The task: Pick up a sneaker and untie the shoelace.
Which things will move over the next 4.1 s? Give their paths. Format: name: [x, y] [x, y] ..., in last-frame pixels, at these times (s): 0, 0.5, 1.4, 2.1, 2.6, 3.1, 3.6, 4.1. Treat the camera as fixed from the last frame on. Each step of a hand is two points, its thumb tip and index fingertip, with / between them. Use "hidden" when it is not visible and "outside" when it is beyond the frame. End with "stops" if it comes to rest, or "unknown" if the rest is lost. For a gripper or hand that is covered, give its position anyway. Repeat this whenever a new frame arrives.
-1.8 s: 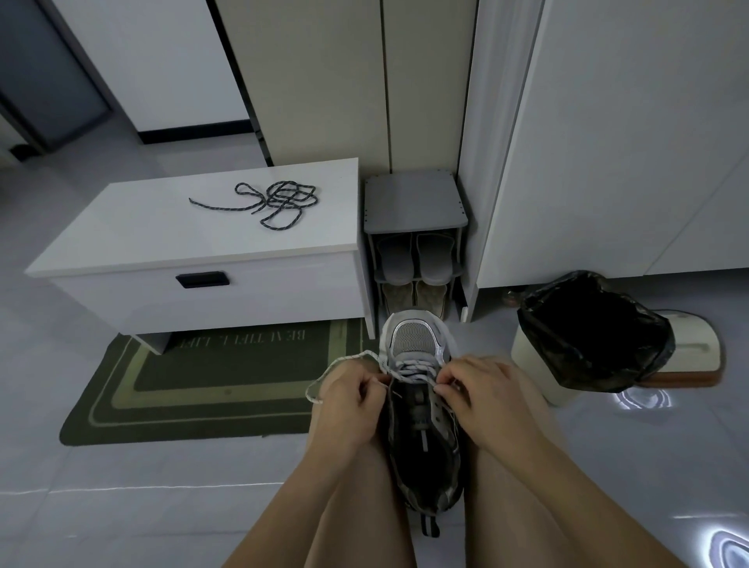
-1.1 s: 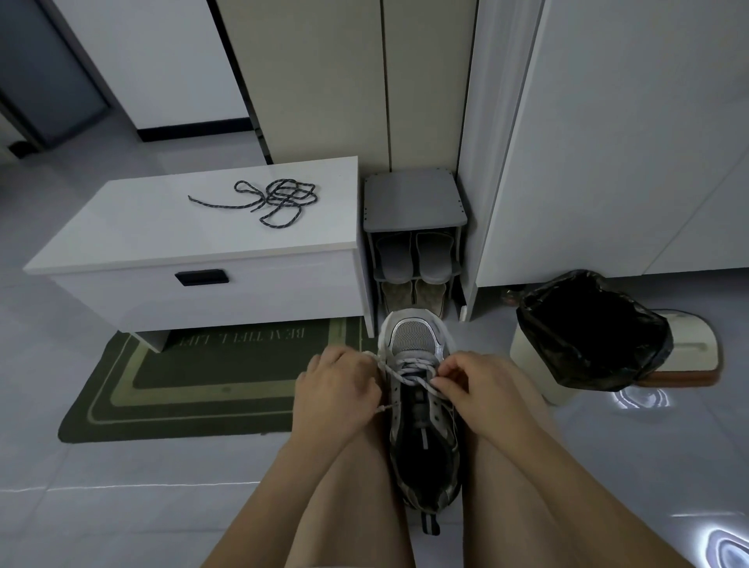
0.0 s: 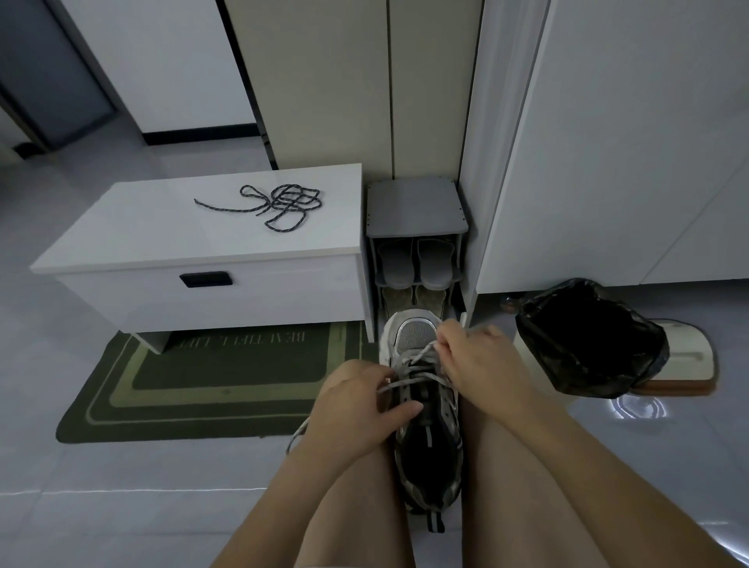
light gray shoelace: [419, 370] [426, 364] [423, 368] [429, 366] [434, 365] stops
left hand: [419, 400]/[397, 369] [419, 399]/[403, 385] [407, 401]/[381, 411] [420, 406]/[408, 371] [413, 405]/[406, 377] [408, 411]/[399, 382] stops
right hand: [437, 339]/[447, 346] [451, 331]/[465, 336] [433, 377]/[441, 374] [432, 376]/[442, 380] [444, 369]/[451, 367] [464, 341]/[466, 348] [439, 370]/[445, 378] [441, 371]/[444, 375]

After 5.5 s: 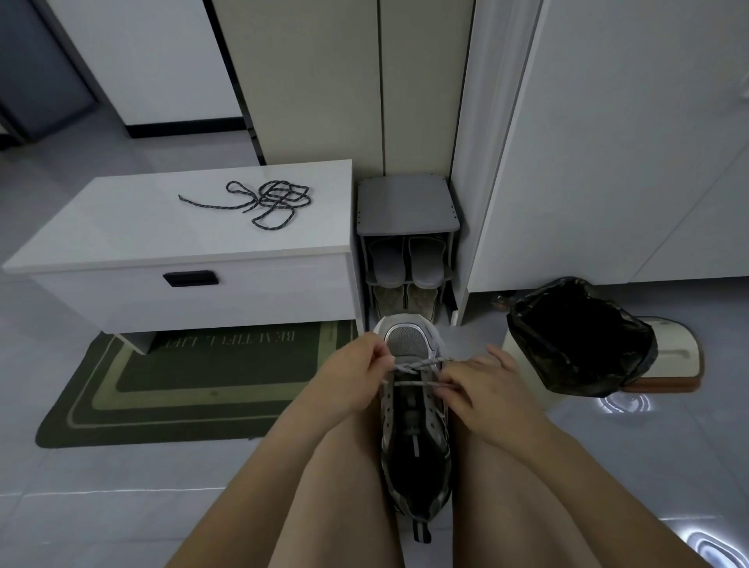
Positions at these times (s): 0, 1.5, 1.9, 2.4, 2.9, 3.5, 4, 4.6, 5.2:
light gray shoelace: [413, 369] [404, 369] [399, 367] [398, 371] [391, 367] [398, 368] [393, 366] [379, 364] [373, 357]
left hand: [392, 357]/[386, 360] [387, 385]/[379, 371] [382, 378]/[384, 383] [344, 356]/[337, 340] [317, 372]/[332, 362] [352, 378]/[356, 384] [379, 390]/[382, 386] [370, 389]/[381, 383] [302, 372]/[309, 378]
right hand: [437, 389]/[445, 391] [461, 377]/[462, 381] [440, 385]/[442, 386] [451, 378]/[454, 381] [453, 376]/[452, 379] [456, 376]/[449, 378] [444, 394]/[433, 386] [404, 406]/[412, 396] [403, 380]/[405, 387]

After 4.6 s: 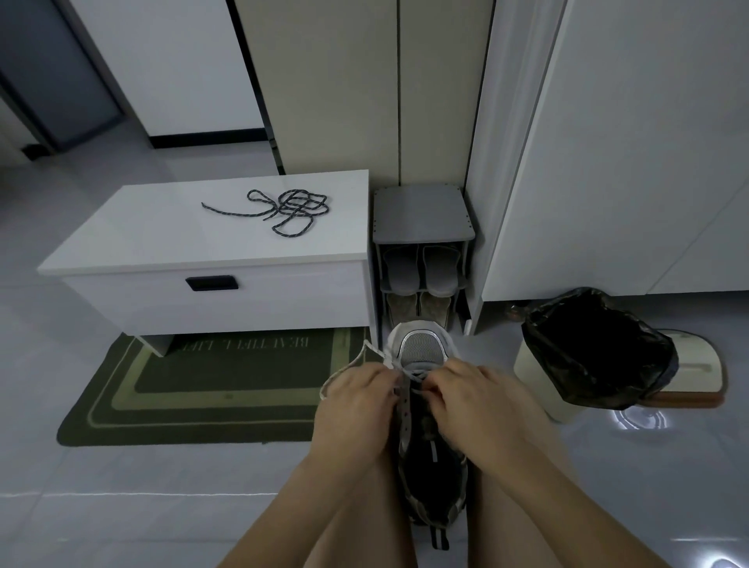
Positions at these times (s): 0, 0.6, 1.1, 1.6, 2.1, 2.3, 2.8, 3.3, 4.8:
light gray shoelace: [398, 369] [392, 362] [428, 383] [422, 377] [427, 371] [427, 369] [428, 358] [435, 349] [432, 367]
left hand: [390, 393]/[399, 388] [322, 375]/[329, 382] [408, 381]/[405, 374] [413, 396]/[403, 379] [414, 386]/[397, 386] [410, 373]/[396, 380] [407, 377]/[394, 376] [409, 390]/[392, 382] [417, 395]/[404, 389]
right hand: [423, 411]/[431, 401] [422, 385]/[424, 392] [454, 405]/[464, 409] [441, 370]/[445, 373] [435, 372]/[445, 365] [441, 367]/[448, 366] [431, 361]/[449, 360] [461, 291]/[465, 294] [440, 369]/[455, 377]

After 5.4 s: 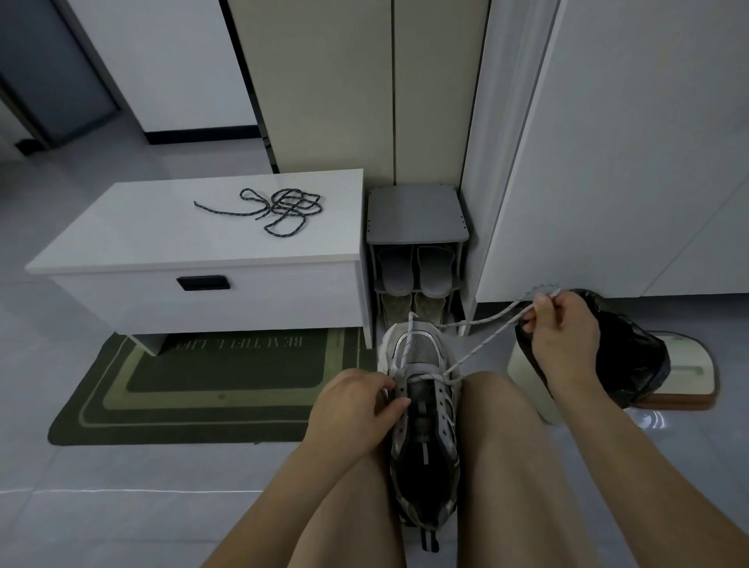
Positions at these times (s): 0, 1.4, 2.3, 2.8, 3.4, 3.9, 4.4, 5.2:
light gray shoelace: [458, 350] [430, 364] [391, 376] [378, 346] [372, 311] [336, 317] [388, 367] [378, 350]
left hand: [408, 393]/[396, 377] [392, 366]/[388, 371] [381, 359]/[374, 357] [358, 317]/[359, 321] [390, 349]/[388, 345] [322, 300]/[337, 303] [381, 357]/[370, 365] [371, 368]/[370, 376]
right hand: [543, 292]/[534, 305] [472, 308]/[471, 326] [416, 374]/[418, 368] [387, 368]/[389, 359] [374, 283]/[378, 280] [415, 348]/[415, 348] [410, 381]/[421, 379] [411, 386]/[416, 375]

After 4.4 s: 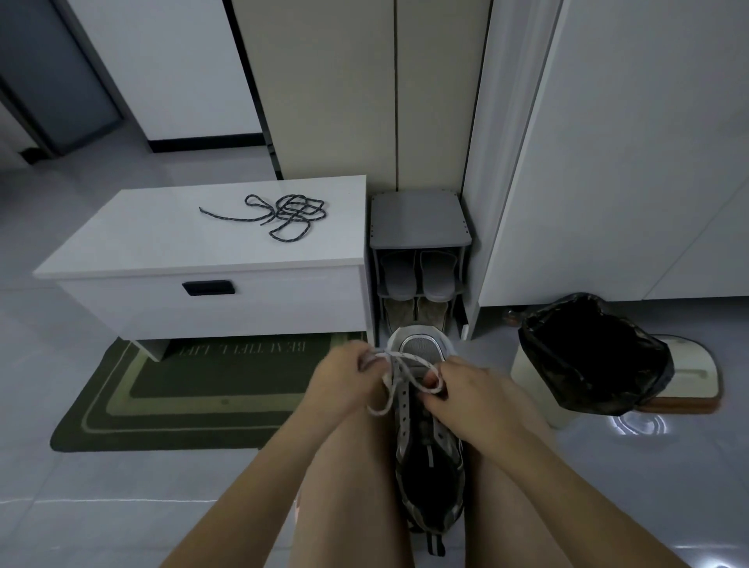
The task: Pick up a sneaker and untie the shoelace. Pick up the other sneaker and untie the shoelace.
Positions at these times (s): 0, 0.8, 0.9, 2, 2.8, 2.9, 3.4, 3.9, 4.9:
light gray shoelace: [396, 369] [385, 352] [337, 341] [477, 253] [507, 214] [485, 218] [576, 319] [596, 332] hidden
left hand: [388, 359]/[377, 367] [377, 371]/[378, 378] [351, 356]/[345, 357] [481, 279]/[468, 285] [495, 198]/[506, 207] [480, 208]/[489, 218] [562, 271]/[564, 298] [465, 304]/[478, 307] [415, 410]/[407, 418]
right hand: [418, 383]/[428, 380] [418, 388]/[423, 377] [421, 388]/[426, 377] [499, 211]/[493, 212] [513, 313]/[506, 319] [544, 305]/[529, 315] [572, 306]/[567, 310] [606, 301]/[617, 303] [452, 412]/[464, 388]

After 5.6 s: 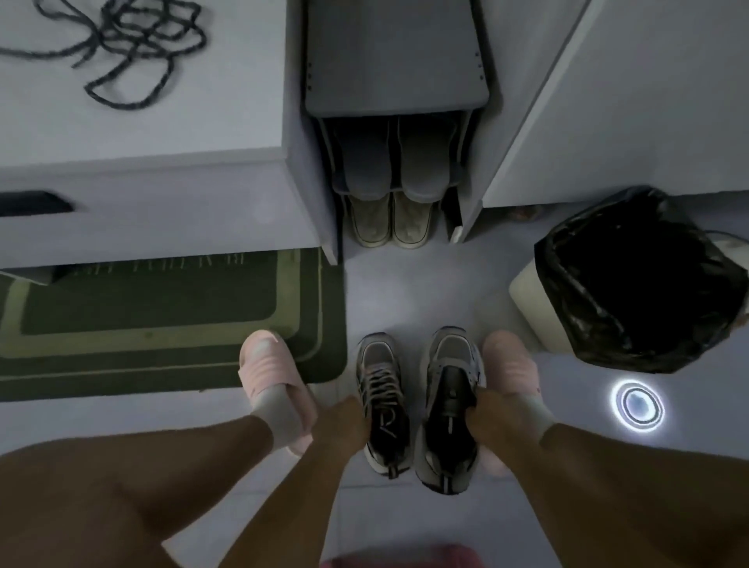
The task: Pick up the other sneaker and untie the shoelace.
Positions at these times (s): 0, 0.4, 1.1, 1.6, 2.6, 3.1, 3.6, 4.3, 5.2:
gray and white sneaker: [449, 409] [446, 397] [433, 460] [433, 460] [433, 460] hidden hidden hidden hidden
gray and white sneaker: [383, 403] [385, 402] [370, 395] [401, 455] [409, 482] [425, 481] [413, 497] [412, 480] [413, 500]
light gray shoelace: [382, 388] [381, 389] [370, 367] [406, 418] [412, 424] [421, 428] [423, 446] [455, 409] [431, 427]
left hand: [366, 412]/[357, 410] [369, 405]/[368, 406] [342, 387]/[338, 390] [356, 461]/[329, 460] [394, 475]/[357, 434] [373, 455]/[355, 472] [384, 487]/[370, 462] [500, 440]/[481, 435] [373, 460]/[382, 452]
right hand: [475, 402]/[473, 401] [462, 391]/[462, 384] [393, 356]/[423, 394] [448, 498]/[498, 524] [444, 504]/[472, 463] [466, 430]/[487, 442] [459, 480]/[496, 489] [502, 427]/[524, 443] [460, 514]/[481, 495]

